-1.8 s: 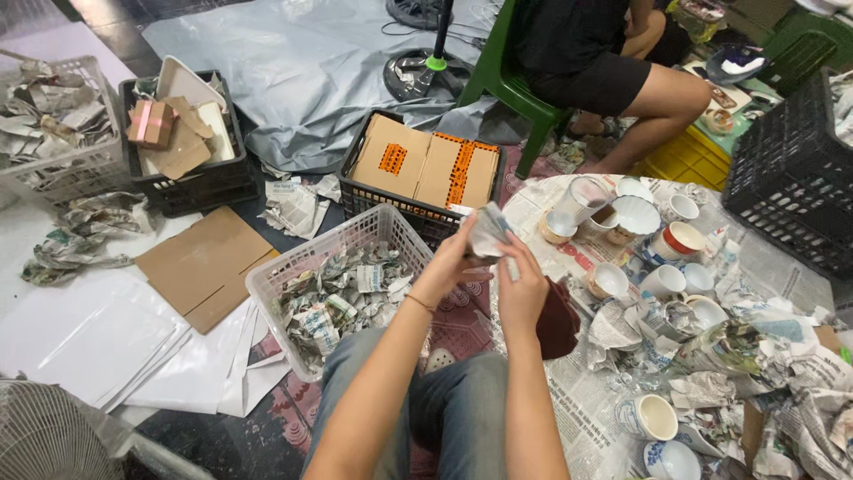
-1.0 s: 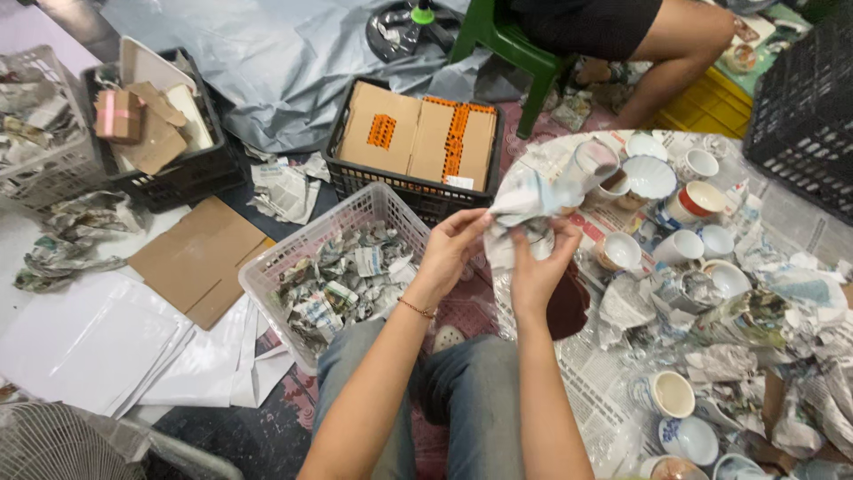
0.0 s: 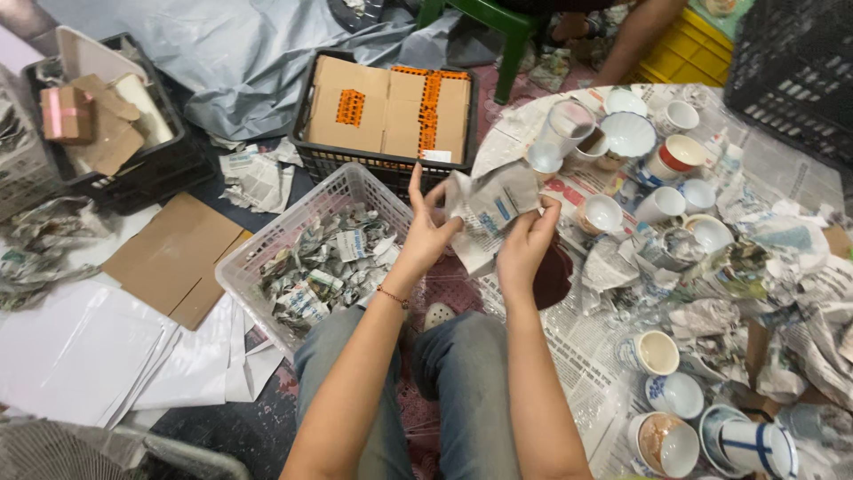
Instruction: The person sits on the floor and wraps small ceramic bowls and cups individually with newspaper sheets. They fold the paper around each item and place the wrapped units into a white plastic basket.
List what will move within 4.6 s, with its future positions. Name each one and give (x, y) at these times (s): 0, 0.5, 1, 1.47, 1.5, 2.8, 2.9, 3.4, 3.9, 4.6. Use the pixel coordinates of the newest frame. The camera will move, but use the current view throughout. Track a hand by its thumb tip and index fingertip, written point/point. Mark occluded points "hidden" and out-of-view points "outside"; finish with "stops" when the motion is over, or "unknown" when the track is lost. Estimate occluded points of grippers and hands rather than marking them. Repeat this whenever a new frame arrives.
newspaper sheet with blue headline: (493, 211) (504, 203) (554, 196) (550, 196) (550, 197) (525, 214) (522, 215) (535, 209) (532, 238) (671, 350)
scalloped white bowl with blue rim: (626, 136) (626, 136) (626, 136) (630, 135) (629, 136) (610, 236) (589, 270) (575, 338) (580, 354) (580, 354)
left hand: (459, 221)/(420, 166) (466, 204)/(454, 192) (544, 217)/(531, 180) (534, 227)/(526, 173) (533, 230)/(523, 175) (508, 240)/(499, 181) (509, 252)/(503, 192) (515, 249)/(508, 197) (515, 250)/(506, 198) (632, 391)/(647, 314)
right hand: (531, 204)/(530, 198) (559, 225)/(566, 227) (610, 242)/(618, 231) (618, 179)/(609, 162) (617, 179)/(608, 163) (577, 281)/(580, 277) (558, 304)/(560, 301) (557, 382)/(562, 379) (574, 409)/(574, 403) outside

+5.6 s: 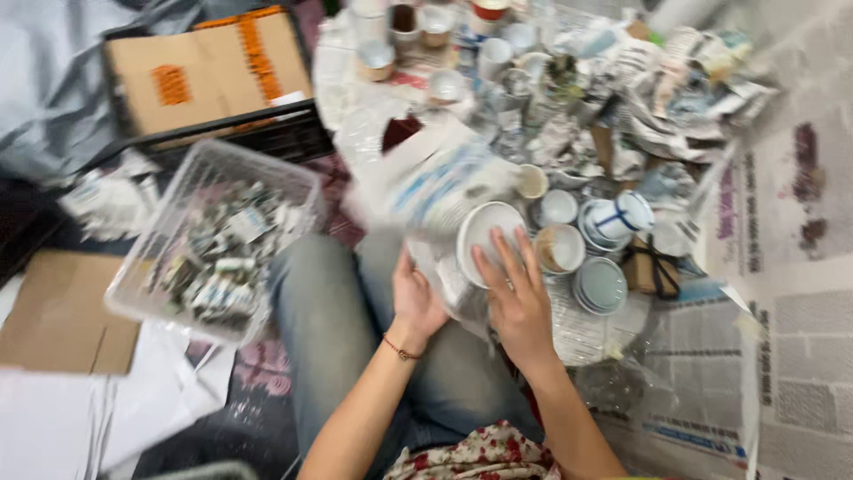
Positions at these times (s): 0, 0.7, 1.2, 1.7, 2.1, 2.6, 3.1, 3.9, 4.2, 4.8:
newspaper sheet with blue headline: (433, 193) (375, 209) (419, 222) (377, 203) (398, 219) (370, 203) (410, 226) (424, 244) (395, 170) (444, 144)
small white dish: (490, 243) (397, 224) (401, 230) hidden hidden hidden hidden hidden hidden hidden
left hand: (410, 245)/(456, 235) (390, 223)/(391, 203) (391, 228)/(389, 208) (375, 230)/(391, 220) (388, 230)/(394, 210) (390, 227)/(391, 204) (424, 248)/(421, 220) (420, 241)/(410, 225) (391, 172)/(380, 158) (443, 138)/(441, 120)
right hand: (498, 280)/(475, 245) (428, 255)/(438, 219) (462, 247)/(478, 217) (392, 232)/(388, 218) (447, 210)/(451, 188) (393, 246)/(390, 202) (424, 186)/(402, 180) (472, 253)/(459, 246) (468, 228)/(479, 208) (496, 117)/(484, 106)

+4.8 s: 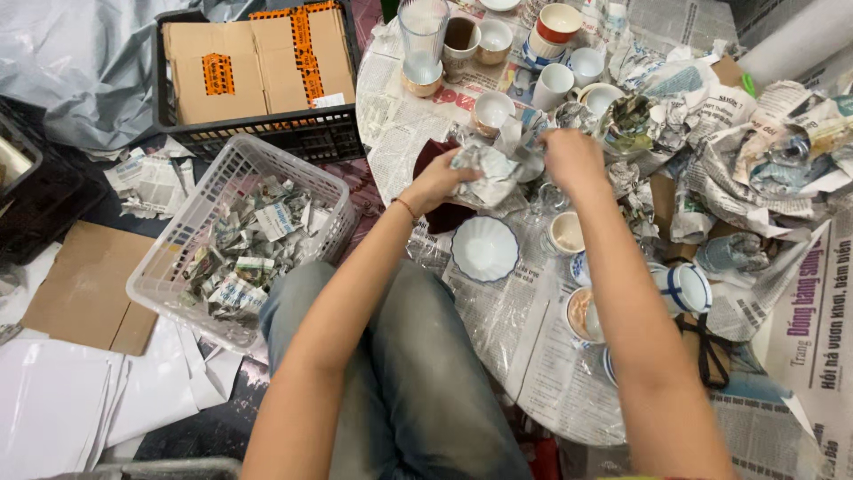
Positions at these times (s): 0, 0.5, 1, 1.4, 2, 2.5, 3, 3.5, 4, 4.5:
newspaper sheet with blue headline: (486, 176) (510, 148) (509, 142) (509, 147) (511, 150) (525, 161) (529, 147) stops
left hand: (486, 171)/(487, 150) (509, 141)/(513, 130) (505, 138)/(503, 121) (506, 142)/(498, 122) (508, 144)/(504, 132) (523, 156)/(523, 131) (518, 158)/(524, 139) (510, 184)/(523, 157) (510, 175)/(523, 146) (528, 201)/(565, 175)
right hand: (549, 154)/(537, 140) (548, 170)/(549, 165) (504, 209)/(502, 206) (536, 179)/(528, 173) (544, 130)/(537, 128) (539, 126)/(524, 126) (538, 176)/(534, 176) (524, 191)/(524, 173) (514, 188)/(524, 175) (546, 226)/(562, 187)

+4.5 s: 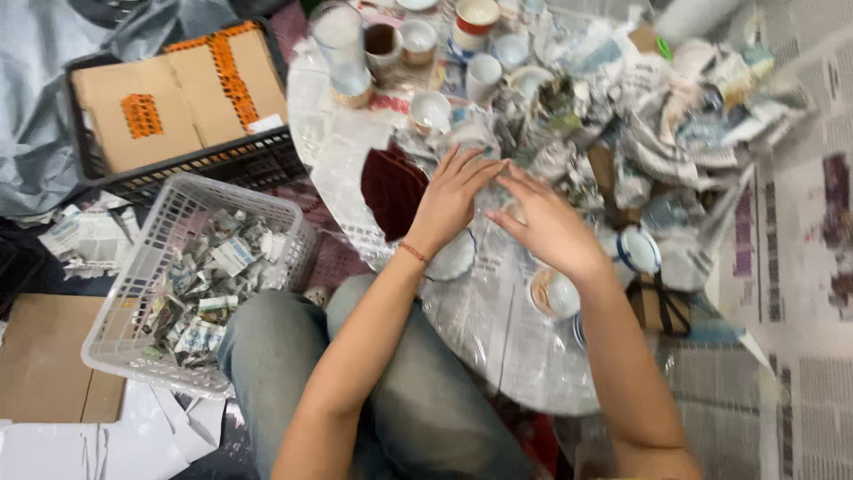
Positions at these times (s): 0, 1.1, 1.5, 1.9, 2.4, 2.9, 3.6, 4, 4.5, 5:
newspaper sheet with black text columns: hidden hidden (227, 252) (250, 246) (260, 242) (178, 244) (332, 212) (378, 247) (406, 298) (448, 269)
left hand: (472, 189)/(502, 159) (387, 241)/(405, 234) (207, 288)/(205, 272) (278, 265)/(279, 246) (296, 247)/(298, 244) (198, 244)/(195, 235) (313, 230)/(308, 225) (342, 251)/(313, 230) (370, 298)/(330, 248) (380, 258)/(360, 250)
right hand: (491, 212)/(500, 171) (392, 245)/(394, 223) (239, 242)/(230, 233) (254, 240)/(251, 248) (261, 248)/(263, 240) (177, 260)/(163, 227) (362, 225)/(372, 204) (423, 239)/(427, 240) (465, 246)/(469, 253) (565, 280)/(570, 267)

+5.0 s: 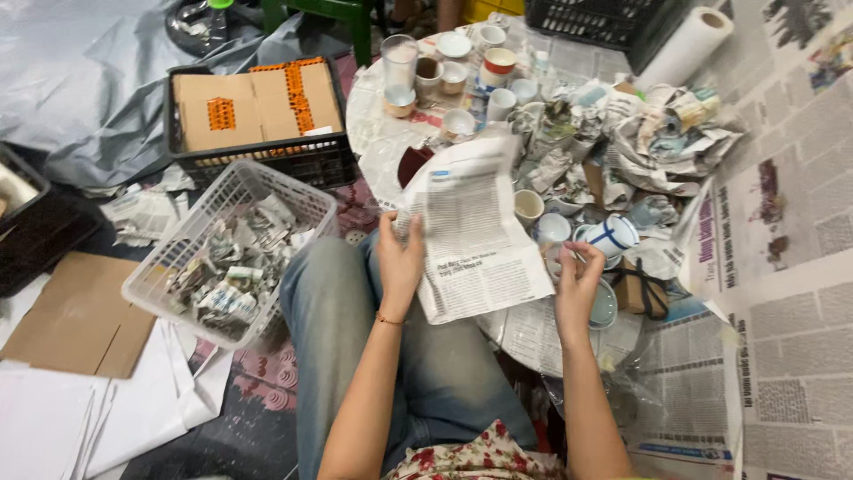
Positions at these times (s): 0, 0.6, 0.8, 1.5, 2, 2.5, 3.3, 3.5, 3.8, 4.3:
newspaper sheet with black text columns: (473, 233) (463, 249) (483, 263) (422, 295) (434, 277) (442, 268) (421, 284) (434, 296) (441, 289) (448, 295)
orange and white ceramic cup: (557, 260) (553, 264) (585, 247) (432, 294) (433, 289) (432, 284) hidden hidden hidden hidden
left hand: (419, 220)/(403, 217) (416, 235)/(432, 214) (446, 244)/(442, 201) (390, 320)/(361, 273) (425, 342)/(422, 306) (438, 331)/(422, 308) (405, 264)/(379, 234) (418, 278)/(427, 258) (445, 317)/(435, 288) (453, 329)/(428, 286)
right hand: (567, 252)/(571, 248) (550, 276)/(556, 269) (567, 262)/(574, 260) (428, 328)/(441, 271) (433, 327)/(437, 264) (487, 251)/(485, 236) (440, 296)/(439, 286) (440, 292)/(441, 279) (451, 292)/(442, 272) (478, 321)/(480, 305)

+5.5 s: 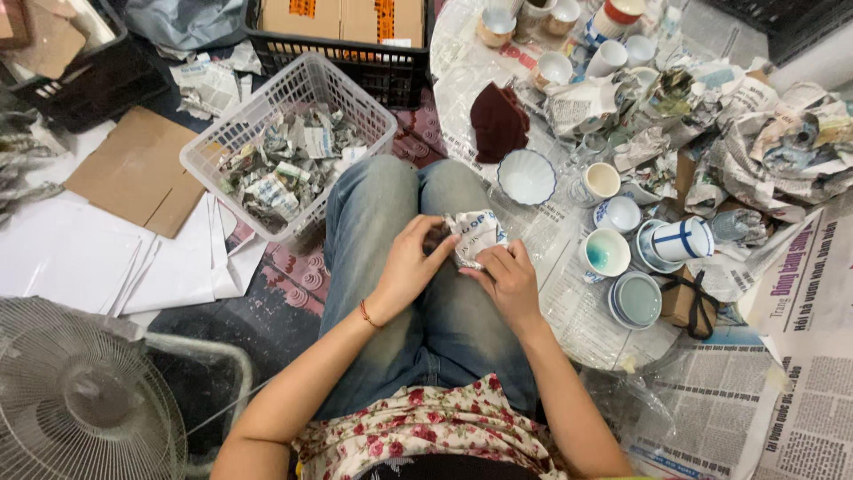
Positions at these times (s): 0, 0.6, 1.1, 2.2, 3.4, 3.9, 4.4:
newspaper sheet with black text columns: (469, 237) (474, 222) (481, 215) (499, 184) (620, 112) (620, 119) (619, 122)
crumpled newspaper bundle with pale blue print: hidden hidden hidden (719, 49) (733, 49) (725, 72) (729, 77)
left hand: (457, 240)/(445, 222) (461, 230)/(458, 196) (465, 242)/(472, 198) (477, 204)/(487, 192) (599, 113)/(628, 93) (604, 105)/(634, 88) (612, 112)/(628, 107)
right hand: (465, 272)/(479, 261) (460, 255)/(477, 246) (463, 244)/(479, 237) (500, 218)/(510, 202) (712, 56)/(736, 47) (681, 72)/(668, 66) (636, 92)/(640, 71)

